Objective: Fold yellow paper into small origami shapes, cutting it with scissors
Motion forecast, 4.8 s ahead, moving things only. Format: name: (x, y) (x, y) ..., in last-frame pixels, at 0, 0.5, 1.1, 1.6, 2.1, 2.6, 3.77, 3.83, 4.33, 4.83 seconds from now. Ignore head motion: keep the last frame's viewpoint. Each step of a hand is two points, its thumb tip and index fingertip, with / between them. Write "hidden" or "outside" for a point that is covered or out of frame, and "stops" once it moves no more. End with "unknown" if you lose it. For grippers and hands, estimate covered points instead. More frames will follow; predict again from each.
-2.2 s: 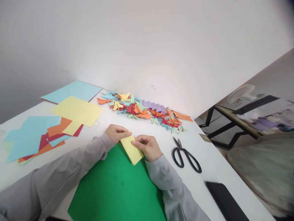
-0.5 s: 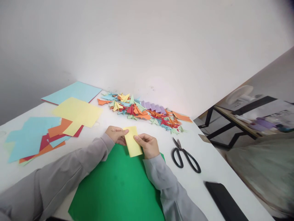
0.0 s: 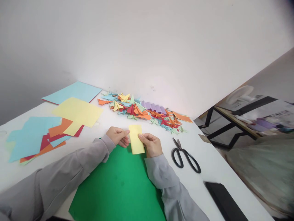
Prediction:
small folded yellow paper: (136, 139) (134, 141) (137, 137) (138, 137) (138, 136) (136, 132) (134, 129) (135, 130) (131, 132) (128, 135)
left hand: (134, 131)/(128, 139) (137, 137)/(132, 145) (139, 144)/(134, 148) (140, 146)/(133, 148) (137, 144)/(131, 149) (138, 139)/(130, 146) (134, 134)/(130, 139) (135, 135)/(130, 140) (130, 128)/(126, 132) unknown
right hand: (137, 135)/(139, 138) (136, 135)/(137, 138) (140, 133)/(140, 136) (141, 133)/(141, 136) (140, 133)/(142, 136) (145, 129)/(139, 131) (127, 140)/(128, 144) (127, 140)/(128, 144) (124, 142)/(125, 147) (123, 145)/(125, 151)

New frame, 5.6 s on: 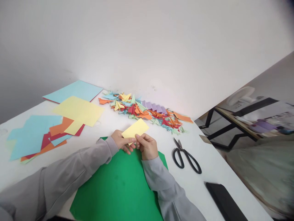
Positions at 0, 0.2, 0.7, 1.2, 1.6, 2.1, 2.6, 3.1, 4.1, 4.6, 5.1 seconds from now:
small folded yellow paper: (135, 130) (135, 130) (136, 132) (136, 130) (137, 133) (136, 133) (135, 135) (136, 134) (132, 136) (132, 138) (135, 133)
left hand: (139, 140)/(136, 142) (139, 141)/(136, 143) (140, 143)/(135, 145) (135, 132)/(133, 134) (133, 132)/(132, 133) (132, 130)/(131, 133) (133, 130)/(131, 134) (136, 138)/(133, 138) (129, 137)/(132, 138) (129, 139)/(132, 141) (125, 135)/(127, 137)
right hand: (136, 134)/(139, 142) (137, 134)/(140, 140) (146, 130)/(147, 138) (151, 129)/(148, 135) (148, 129)/(147, 130) (147, 129)/(147, 130) (145, 130)/(146, 132) (146, 130)/(146, 131) (134, 140)/(131, 139) (135, 141)/(133, 141) (142, 136)/(141, 134)

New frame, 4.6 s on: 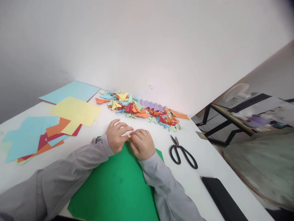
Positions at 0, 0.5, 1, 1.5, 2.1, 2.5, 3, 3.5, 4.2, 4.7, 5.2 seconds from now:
small folded yellow paper: (129, 136) (131, 132) (128, 136) (127, 134) (126, 135) (126, 145) (124, 150) (119, 140) (120, 136) (118, 138) (120, 139)
left hand: (126, 137)/(129, 139) (121, 133)/(124, 135) (127, 138)/(126, 138) (120, 129)/(119, 131) (125, 126)/(123, 125) (129, 134)/(128, 132) (129, 134)/(125, 136) (123, 123)/(119, 127) (129, 132)/(126, 130) (126, 125)/(122, 127) (120, 122)/(118, 125)
right hand: (131, 139)/(130, 140) (139, 134)/(137, 133) (130, 138)/(128, 139) (135, 135)/(133, 136) (130, 134)/(131, 137) (127, 136)/(128, 140) (124, 139)/(131, 148) (124, 138)/(130, 149) (125, 137)/(126, 145) (123, 138)/(126, 148) (126, 137)/(128, 145)

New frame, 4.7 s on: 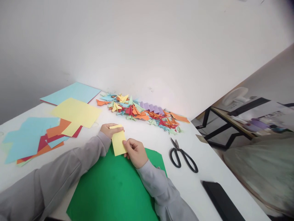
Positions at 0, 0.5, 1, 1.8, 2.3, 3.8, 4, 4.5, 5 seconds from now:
small folded yellow paper: (118, 141) (120, 141) (124, 136) (131, 132) (132, 132) (134, 131) (134, 131) (133, 134) (132, 134)
left hand: (126, 128)/(123, 129) (120, 124)/(119, 127) (119, 123)/(118, 124) (132, 136)/(132, 129) (131, 137)/(132, 130) (127, 131)/(132, 128) (127, 132)/(132, 127) (129, 133)/(129, 133) (130, 133)/(128, 134)
right hand: (123, 140)/(126, 150) (126, 139)/(129, 148) (135, 133)/(135, 140) (133, 133)/(132, 136) (133, 134)/(133, 134) (140, 132)/(140, 132) (139, 133)/(139, 132) (136, 134)/(134, 135) (134, 135)/(134, 136)

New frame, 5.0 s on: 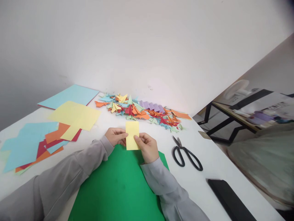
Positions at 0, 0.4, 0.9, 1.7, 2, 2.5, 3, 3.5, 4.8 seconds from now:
small folded yellow paper: (132, 135) (131, 137) (132, 130) (132, 139) (132, 141) (132, 142) (132, 141) (129, 142) (128, 142)
left hand: (130, 134)/(129, 135) (129, 133)/(126, 124) (131, 136)/(130, 134) (130, 135)/(129, 133) (132, 137)/(130, 134) stops

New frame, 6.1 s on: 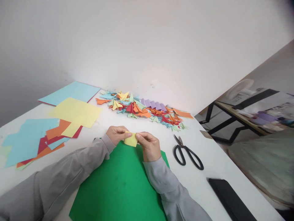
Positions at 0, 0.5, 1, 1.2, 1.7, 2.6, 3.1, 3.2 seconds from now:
small folded yellow paper: (130, 140) (130, 140) (130, 144) (130, 145) (132, 143) (142, 135) (130, 144) (131, 143)
left hand: (132, 134)/(131, 136) (132, 134)/(130, 136) (133, 138)/(131, 140) (134, 138)/(131, 140) (135, 138)/(130, 141) (131, 134)/(123, 143) (137, 139)/(133, 141) (137, 139)/(132, 142)
right hand: (136, 135)/(137, 136) (135, 135)/(136, 135) (133, 138)/(135, 140) (134, 136)/(136, 141) (136, 135)/(138, 140) (147, 129)/(149, 135) (135, 136)/(136, 141) (135, 135)/(137, 141)

